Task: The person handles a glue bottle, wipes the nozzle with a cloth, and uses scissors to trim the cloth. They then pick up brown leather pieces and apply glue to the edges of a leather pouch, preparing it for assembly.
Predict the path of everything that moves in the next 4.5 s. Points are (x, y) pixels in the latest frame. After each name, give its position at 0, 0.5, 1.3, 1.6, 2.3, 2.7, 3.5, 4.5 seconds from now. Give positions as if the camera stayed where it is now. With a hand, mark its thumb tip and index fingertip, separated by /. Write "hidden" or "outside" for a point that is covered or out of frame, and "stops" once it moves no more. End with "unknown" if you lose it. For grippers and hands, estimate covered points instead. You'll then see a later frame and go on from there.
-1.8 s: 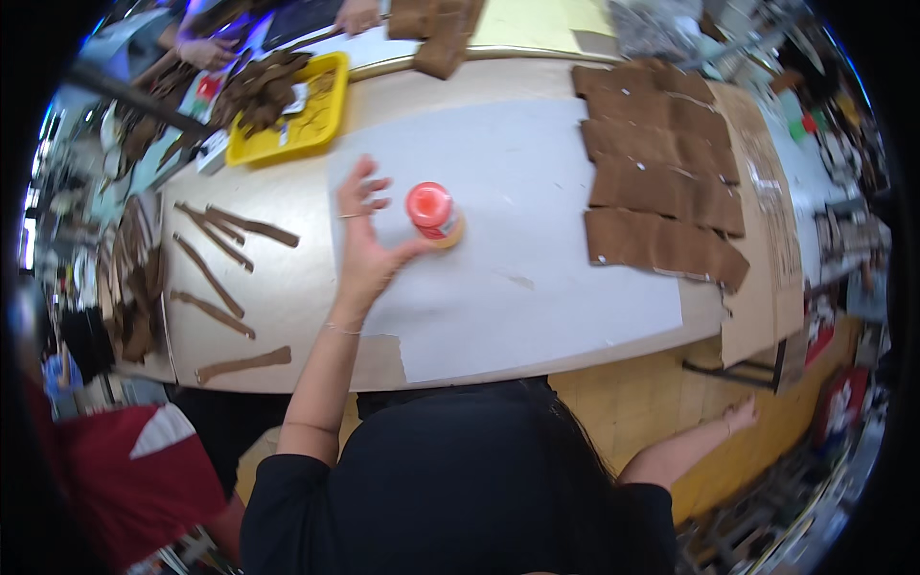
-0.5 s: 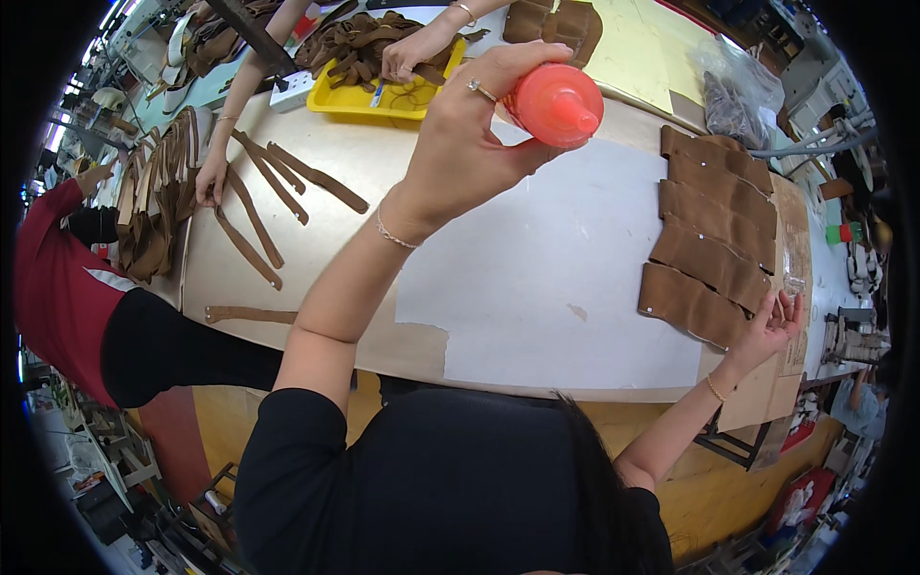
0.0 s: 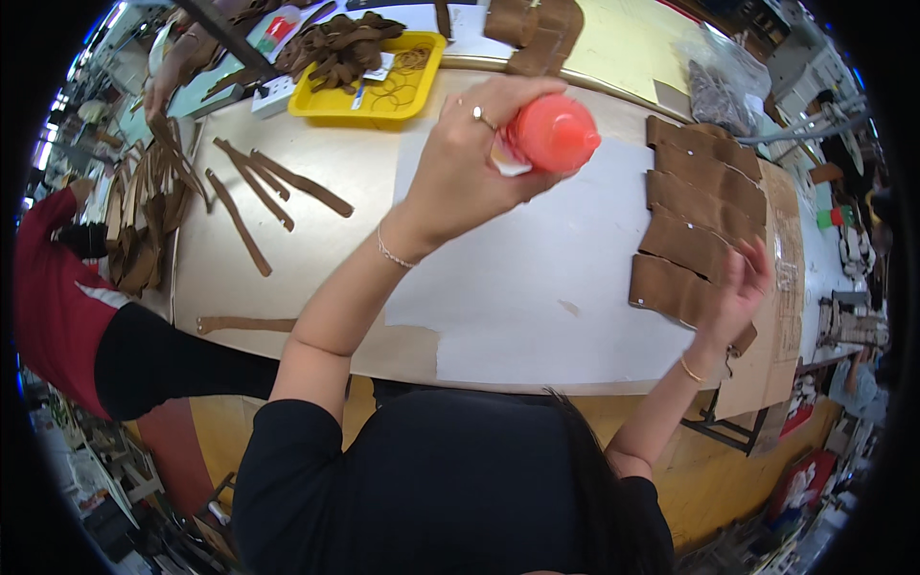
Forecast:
glue bottle with red band: (523, 141) (533, 237) (539, 246) (529, 226) (521, 231) (507, 212) (517, 224) (511, 259)
red nozzle cap: (558, 134) (538, 231) (546, 240) (531, 221) (526, 213) (512, 194) (520, 218) (515, 254)
left hand: (562, 170)/(562, 92) (555, 260)/(543, 215) (549, 269)/(546, 220) (547, 235)/(533, 194) (532, 249)/(537, 221) (521, 233)/(501, 188) (534, 252)/(510, 188) (530, 291)/(535, 240)
right hand: (730, 254)/(755, 241) (510, 246)/(543, 214) (515, 250)/(549, 223) (498, 229)/(536, 201) (506, 233)/(536, 204) (479, 203)/(520, 191) (480, 223)/(532, 206) (478, 272)/(517, 239)

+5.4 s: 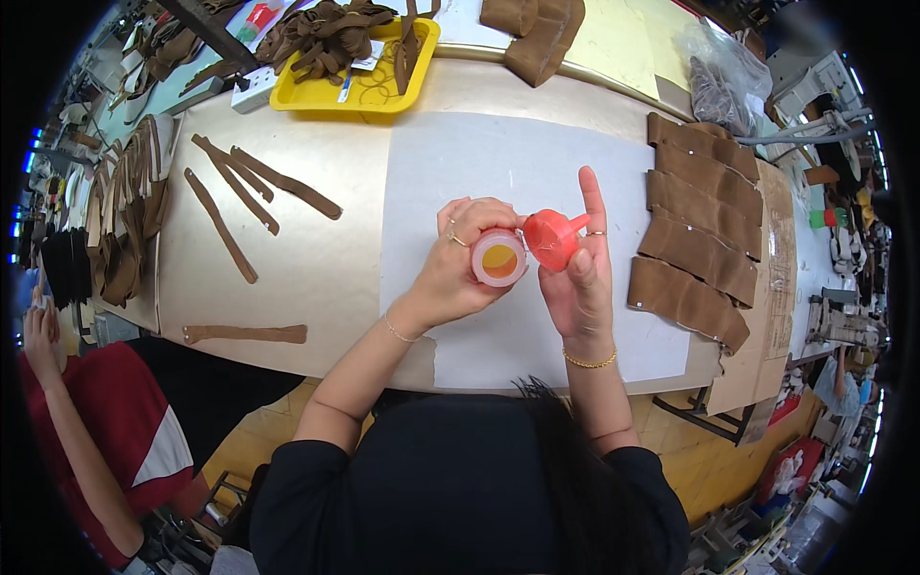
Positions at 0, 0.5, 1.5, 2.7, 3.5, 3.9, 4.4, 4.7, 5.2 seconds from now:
glue bottle with red band: (497, 256) (494, 218) (541, 89) (541, 71) (526, 89) (511, 99) (520, 113) stops
red nozzle cap: (552, 239) (566, 219) (715, 129) (674, 72) (694, 104) (676, 113) (675, 122) (678, 126) (680, 140)
left hand: (521, 271)/(518, 224) (516, 223)/(514, 182) (586, 93)/(615, 3) (583, 105)/(565, 5) (560, 106)/(540, 20) (548, 108)/(539, 30) (553, 116)/(554, 54) (559, 121)/(589, 70) (505, 118)/(588, 68)
right hand: (584, 253)/(580, 176) (616, 252)/(602, 139) (838, 279)/(746, 30) (770, 189)/(745, 49) (775, 195)/(733, 65) (762, 187)/(708, 66) (762, 184)/(709, 68) (762, 189)/(710, 75) (762, 204)/(709, 90)

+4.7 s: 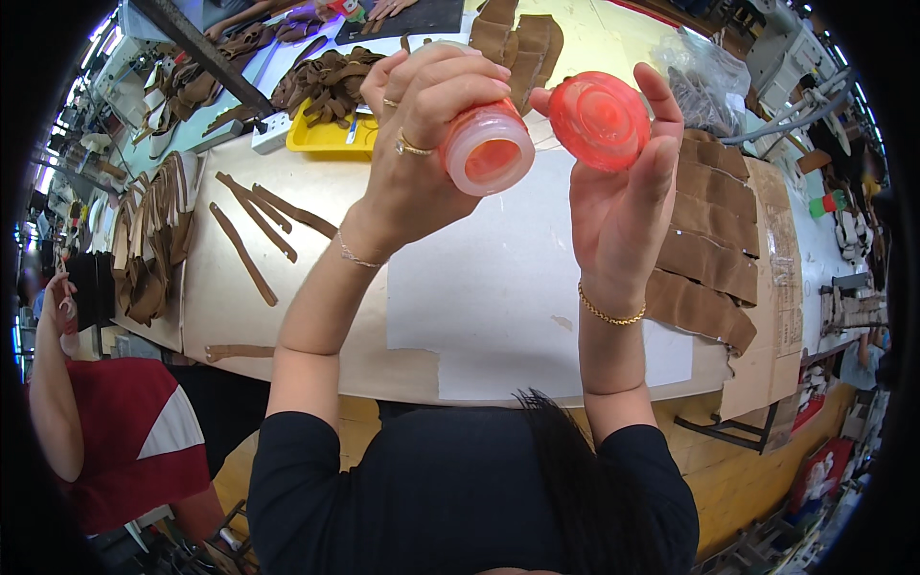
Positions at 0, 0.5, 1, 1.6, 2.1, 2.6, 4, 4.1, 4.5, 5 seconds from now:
glue bottle with red band: (479, 138) (479, 137) (497, 144) (499, 195) (498, 214) (495, 211) (473, 275) (474, 270) (558, 34) outside
red nozzle cap: (598, 121) (603, 132) (609, 144) (617, 163) (607, 170) (598, 172) (538, 195) (536, 187) (528, 131) (513, 50)
left hand: (512, 140)/(507, 92) (471, 144)/(517, 91) (475, 169)/(553, 89) (477, 235)/(560, 167) (485, 251)/(558, 183) (475, 257)/(544, 182) (503, 270)/(542, 262) (507, 261)/(553, 250) outside unknown
right hand: (673, 149)/(631, 70) (675, 162)/(637, 85) (669, 167)/(649, 103) (675, 190)/(657, 117) (664, 201)/(650, 119) (654, 199)/(639, 119) (551, 229)/(546, 102) (550, 215)/(545, 99) outside unknown

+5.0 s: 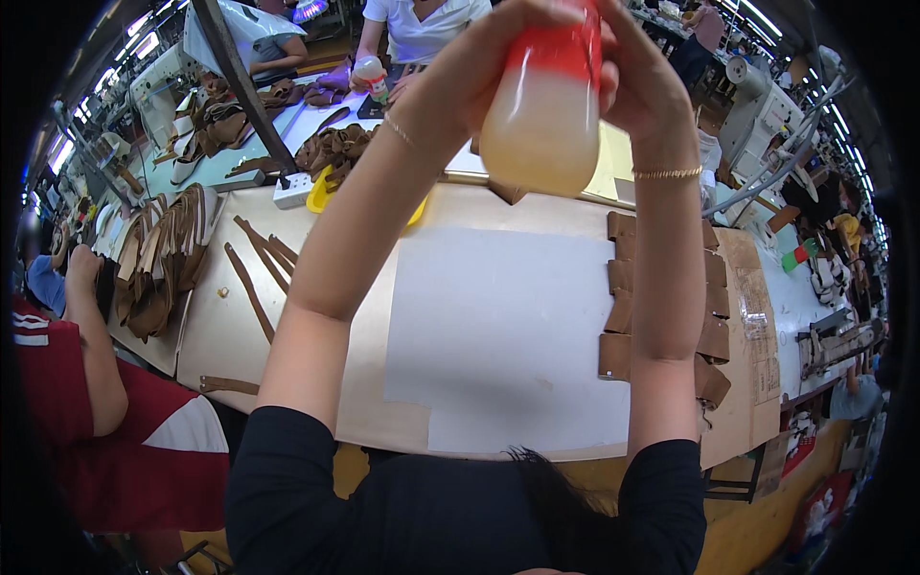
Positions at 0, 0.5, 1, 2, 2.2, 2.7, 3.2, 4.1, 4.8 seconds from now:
glue bottle with red band: (548, 95) (494, 185) (378, 187) (435, 238) (471, 273) (498, 310) (491, 344) (487, 379) (508, 371)
red nozzle cap: (514, 154) (506, 90) (348, 76) (449, 162) (490, 241) (500, 298) (505, 311) (516, 330) (535, 342)
left hand: (567, 15)/(608, 46) (449, 108)/(553, 86) (335, 144)/(475, 82) (403, 216)/(496, 146) (481, 287)/(495, 225) (517, 331)/(515, 292) (505, 366)/(518, 338) (506, 393)/(526, 377) (535, 386)/(550, 359)
right hand: outside/(556, 2) (510, 59)/(513, 36) (311, 106)/outside (443, 214)/(474, 64) (488, 277)/(498, 165) (497, 326)/(495, 257) (504, 345)/(506, 284) (529, 358)/(510, 318) (525, 365)/(505, 331)

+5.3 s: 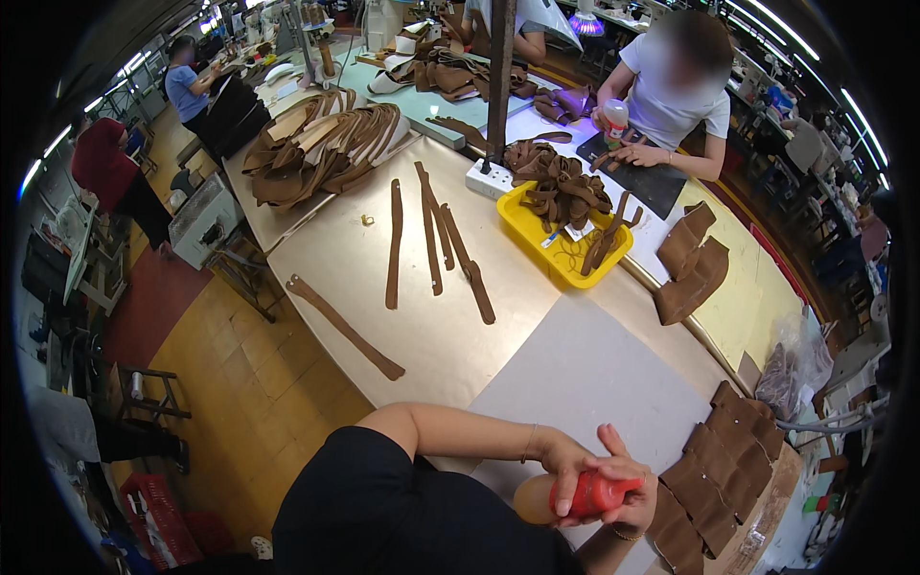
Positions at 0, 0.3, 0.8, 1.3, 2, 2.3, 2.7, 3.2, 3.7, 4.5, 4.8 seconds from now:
glue bottle with red band: (566, 497) (614, 446) (609, 479) (634, 515) (608, 440) (614, 436) (610, 428) (599, 415) (605, 422) stops
red nozzle cap: (614, 492) (632, 445) (679, 481) (702, 514) (657, 477) (629, 425) (628, 420) (617, 408) (625, 418) stops
left hand: (556, 519)/(601, 523) (609, 475)/(619, 458) (559, 469)/(589, 461) (549, 485)/(596, 480) (604, 425)/(613, 394) (602, 403)/(610, 366) (589, 388)/(594, 337) (558, 393)/(568, 349) (532, 362)/(523, 355) (530, 369)/(522, 363) (529, 370)/(520, 367)
right hand: (607, 528)/(600, 465) (606, 462)/(625, 423) (577, 467)/(589, 424) (585, 482)/(585, 439) (578, 431)/(616, 404) (579, 539)/(578, 527) (505, 565)/(506, 554) (464, 536)/(466, 533) (477, 542)/(475, 539) (441, 524)/(448, 519) (457, 530)/(460, 524)

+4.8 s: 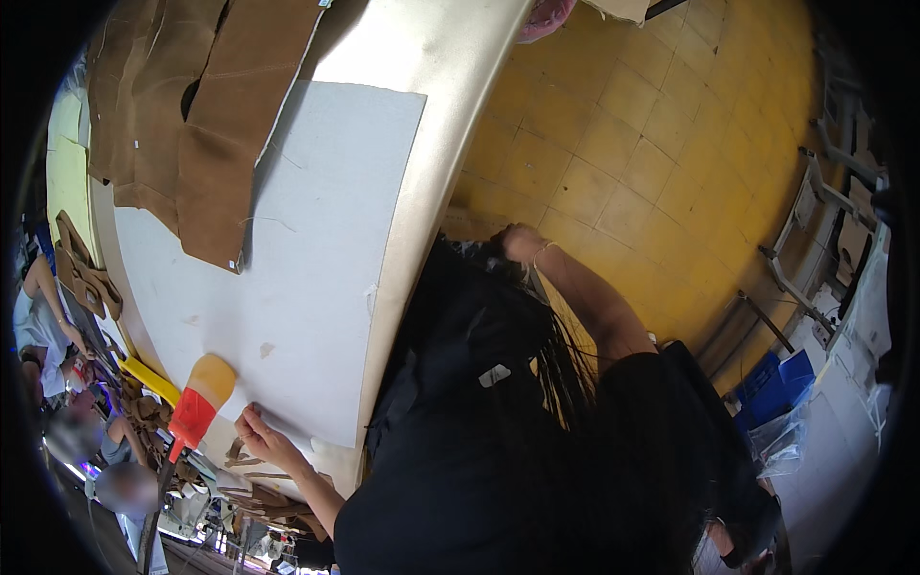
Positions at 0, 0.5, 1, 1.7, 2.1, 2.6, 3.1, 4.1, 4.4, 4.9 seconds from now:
bundle of pale blue cloth scraps: (486, 253) (465, 239) (455, 263) (403, 388) (276, 431) (260, 457) (261, 471) (261, 492) stops
single pale blue cloth piece: hidden hidden hidden hidden hidden (250, 443) (245, 451) (230, 468) (202, 493) (199, 550)
left hand: (245, 413)/(252, 407) (251, 409)/(253, 403) (257, 404)/(259, 400) (267, 411)/(270, 405) (269, 431)/(271, 423) (254, 454)/(261, 455) (237, 459)/(258, 458) (233, 482)/(219, 460) (238, 498)/(207, 498) (240, 544)/(195, 548)
right hand: (507, 248)/(499, 242) (479, 247)/(481, 238) (469, 248)/(467, 241) (405, 399)/(424, 380) (276, 409)/(262, 389) (236, 433)/(243, 424) (221, 441)/(243, 431) (204, 455)/(209, 445) (188, 496)/(192, 484) (174, 558)/(165, 543)

